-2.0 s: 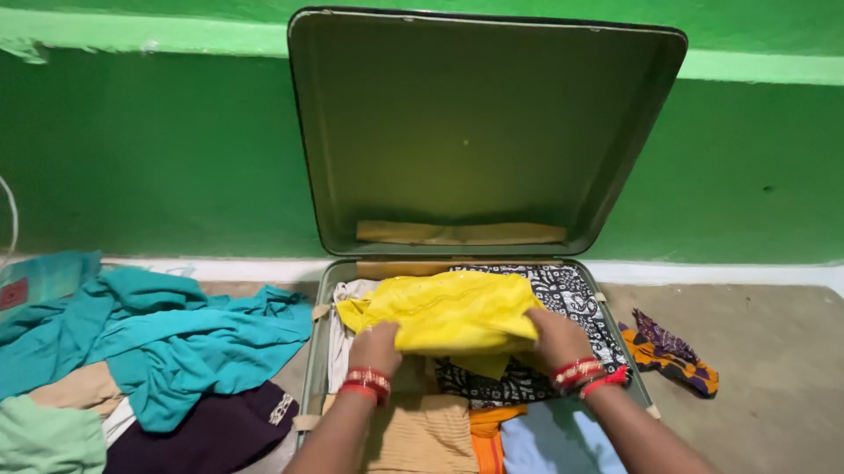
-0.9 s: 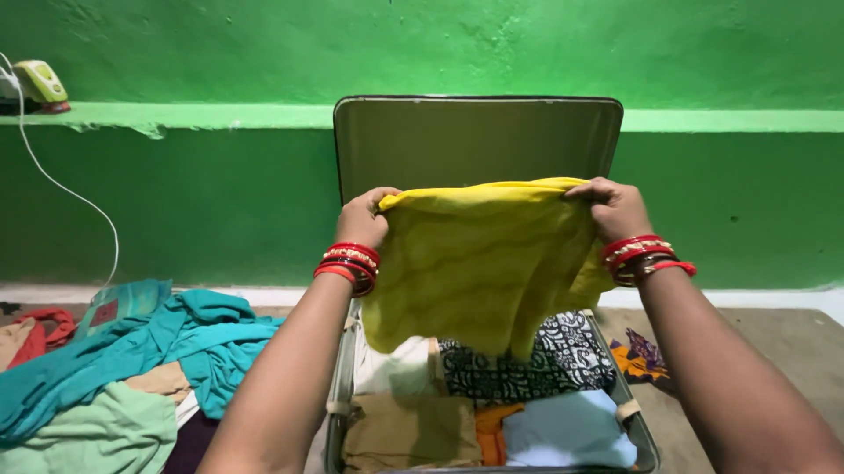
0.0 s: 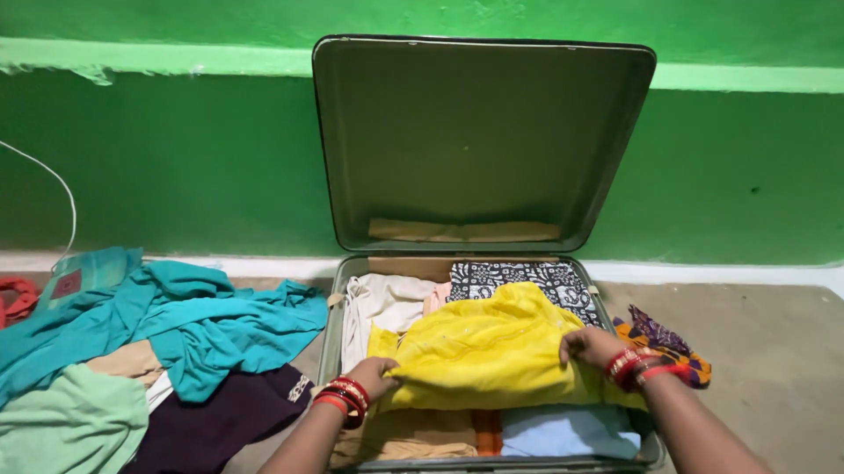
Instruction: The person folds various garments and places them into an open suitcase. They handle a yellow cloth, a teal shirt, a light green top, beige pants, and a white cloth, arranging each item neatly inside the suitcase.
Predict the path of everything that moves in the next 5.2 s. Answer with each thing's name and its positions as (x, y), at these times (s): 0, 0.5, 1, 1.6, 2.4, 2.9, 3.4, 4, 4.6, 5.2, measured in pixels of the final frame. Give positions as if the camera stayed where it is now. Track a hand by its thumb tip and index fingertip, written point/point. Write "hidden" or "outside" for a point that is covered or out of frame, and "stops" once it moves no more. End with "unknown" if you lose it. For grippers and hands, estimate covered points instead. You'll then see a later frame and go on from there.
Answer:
yellow cloth: (488, 353) (468, 342) (467, 325) (446, 405) (438, 402) (436, 409) (408, 415) (383, 409) (383, 402) (385, 402)
left hand: (397, 382)/(399, 369) (421, 361)/(403, 319) (410, 343)/(421, 326) (370, 442)/(379, 429) (368, 458)/(367, 395) (374, 420)/(364, 404) (359, 376)/(358, 386) (355, 407)/(351, 366) (365, 431)/(370, 387) (364, 425)/(373, 378)
right hand: (573, 355)/(564, 360) (506, 321)/(505, 300) (522, 344)/(495, 320) (503, 444)/(487, 428) (504, 444)/(505, 394) (508, 416)/(541, 415) (472, 394)/(480, 371) (411, 390)/(409, 380) (401, 453)/(396, 380) (403, 462)/(395, 382)

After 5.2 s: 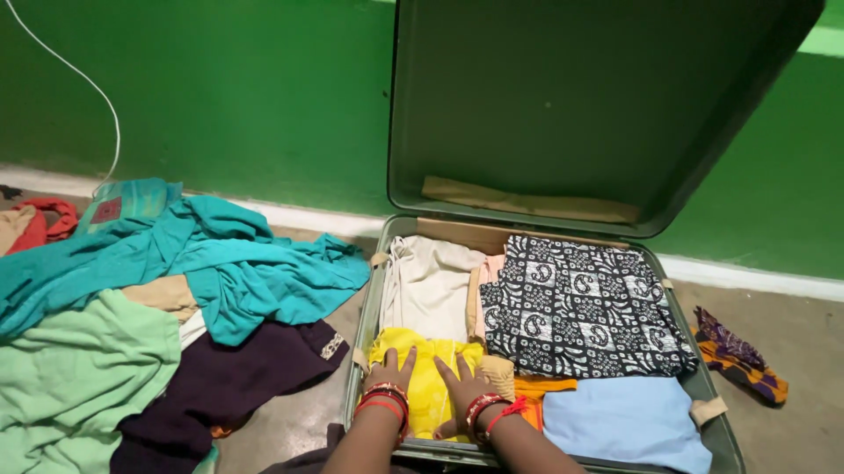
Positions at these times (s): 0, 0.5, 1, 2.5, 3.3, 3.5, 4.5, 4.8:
yellow cloth: (425, 377) (423, 383) (426, 383) (436, 431) stops
teal shirt: (204, 263) (204, 263) (204, 263) (204, 263) (204, 265) (199, 261) (189, 369) (213, 350)
left hand: (398, 398)/(411, 351) (395, 376)/(388, 360) (400, 400)/(388, 363) (401, 334)/(383, 286) (248, 328)/(233, 322) (238, 318)/(232, 312) (477, 438)/(489, 370) (368, 358)/(372, 314)
right hand: (441, 443)/(438, 357) (451, 429)/(449, 372) (450, 420)/(453, 377) (456, 401)/(467, 383) (451, 400)/(470, 352) (455, 393)/(480, 347) (483, 404)/(479, 377) (502, 377)/(496, 367)

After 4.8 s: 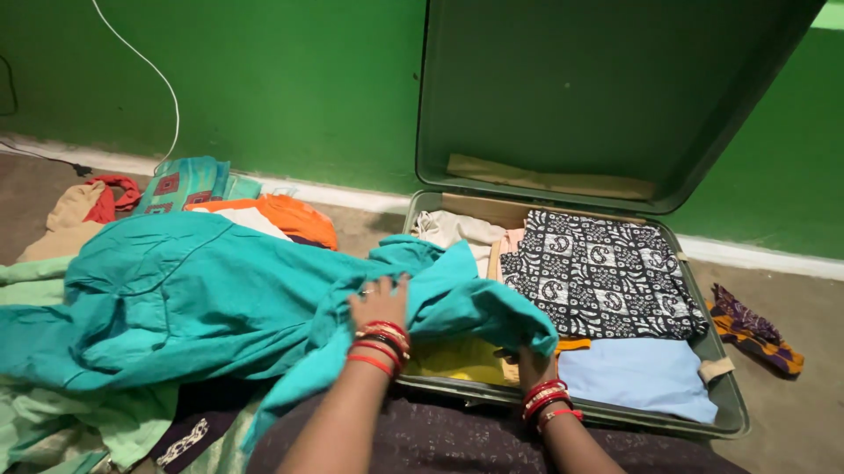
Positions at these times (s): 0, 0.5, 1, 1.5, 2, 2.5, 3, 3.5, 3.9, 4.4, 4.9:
teal shirt: (264, 296) (270, 297) (371, 260) (576, 255) (631, 201) (595, 157) (585, 175) (551, 229) (577, 221) (563, 227) (594, 219)
left hand: (398, 307)/(402, 269) (359, 331)/(352, 310) (437, 238)/(429, 213) (600, 247)/(617, 222) (583, 86)/(615, 114) outside (502, 6)/(506, 34) (525, 19)/(556, 35) (596, 10)/(618, 46) (552, 36)/(571, 49) (531, 59)/(529, 81)
right hand: (521, 334)/(515, 325) (521, 339)/(518, 343) (494, 348)/(486, 331) (602, 201)/(577, 188) (715, 74)/(706, 12) (663, 151)/(634, 147) (838, 29)/outside (646, 153)/(623, 175) (555, 176)/(518, 190) (568, 240)/(545, 230) (696, 112)/(649, 114)

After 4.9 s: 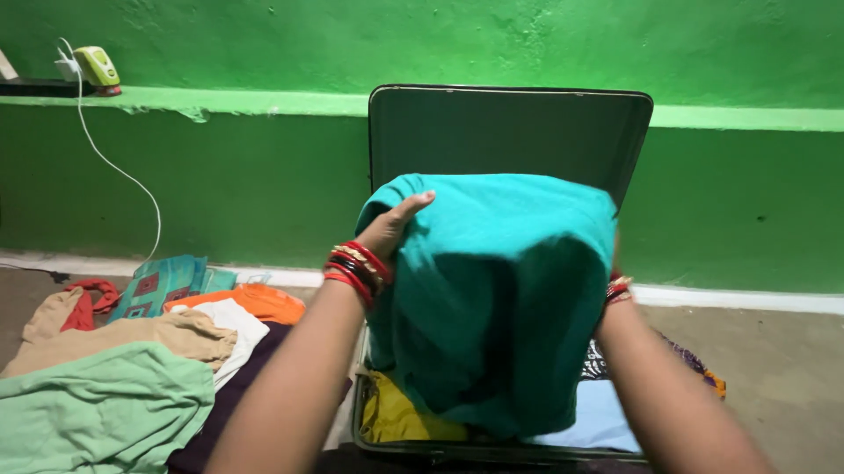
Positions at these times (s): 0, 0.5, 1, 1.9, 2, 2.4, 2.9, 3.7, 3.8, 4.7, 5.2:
teal shirt: (491, 296) (489, 278) (488, 259) (489, 284) (489, 307) (474, 279) (476, 263) (488, 248) (489, 239) (502, 237) (517, 244)
left hand: (426, 196)/(434, 200) (317, 169)/(320, 173) (357, 171)/(382, 194) (294, 191)/(291, 183) (300, 198)/(293, 185) (304, 224)/(302, 242) (224, 177)/(225, 170) (173, 154)/(181, 157) (150, 134)/(165, 133) (150, 142)/(172, 132) (136, 143)/(128, 124)
right hand: (558, 209)/(529, 210) (683, 145)/(644, 156) (582, 190)/(574, 186) (647, 198)/(637, 208) (606, 238)/(613, 246) (605, 227)/(612, 234) (716, 157)/(710, 162) (799, 124)/(785, 128) (835, 113)/(819, 110) outside outside

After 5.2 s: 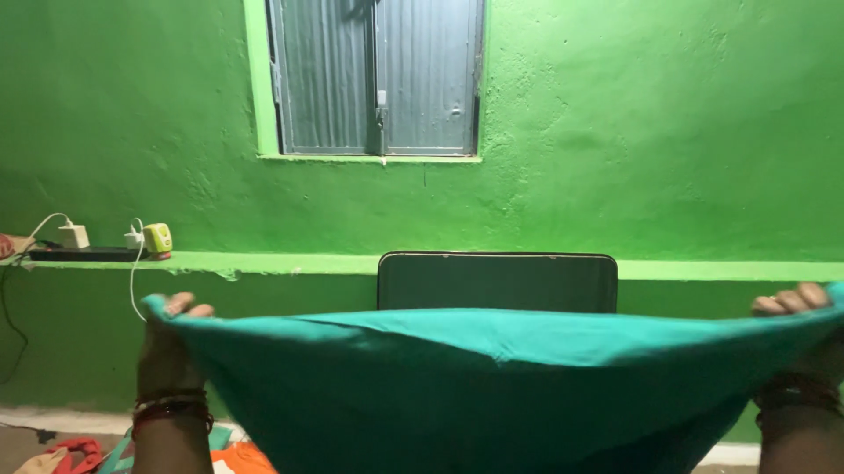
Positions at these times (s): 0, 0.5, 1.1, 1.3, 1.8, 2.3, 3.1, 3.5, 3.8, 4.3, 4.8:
teal shirt: (494, 392) (482, 406) (478, 417) (470, 416) (453, 437) (443, 425) (448, 437) (462, 394) (465, 301) (460, 306) (475, 345)
left hand: (194, 312)/(192, 298) (475, 301)/(472, 288) (474, 308)/(471, 300) (463, 311)/(465, 302) (432, 299)/(427, 293) (362, 311)/(358, 308) (346, 353)/(350, 352) (373, 297)/(383, 301) (370, 211)/(363, 175) (349, 188)/(356, 173) (396, 236)/(405, 210)
right hand: (788, 296)/(776, 300) (494, 298)/(484, 288) (481, 296)/(478, 293) (489, 300)/(491, 293) outside/(504, 459) (549, 399)/(551, 380) (556, 359)/(559, 358) (562, 311)/(547, 308) (608, 191)/(598, 181) (620, 171)/(604, 161) (603, 223)/(589, 215)

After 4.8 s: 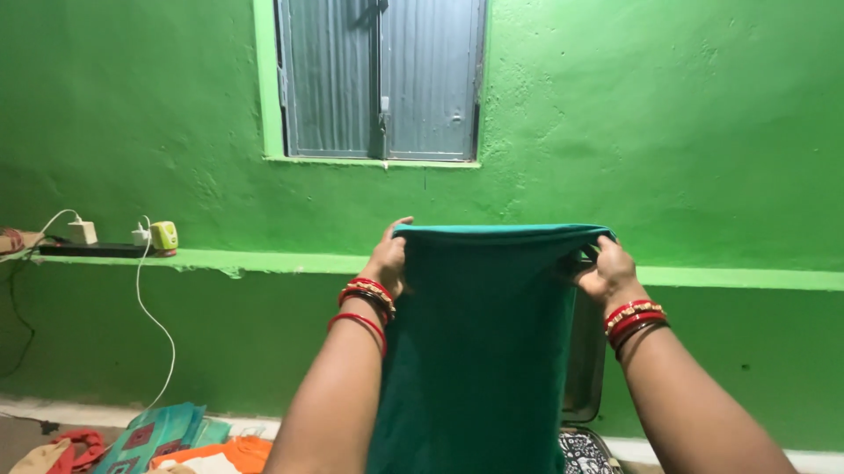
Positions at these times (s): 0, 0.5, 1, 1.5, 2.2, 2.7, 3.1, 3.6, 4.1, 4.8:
teal shirt: (477, 349) (480, 313) outside outside outside outside outside outside outside outside
left hand: (401, 240)/(410, 216) (369, 292)/(387, 278) outside outside outside outside/(527, 472) outside (537, 430)/(526, 431) (508, 443)/(519, 435) (535, 471)/(523, 453)
right hand: (602, 231)/(588, 223) (645, 284)/(622, 284) outside outside outside outside outside outside stops

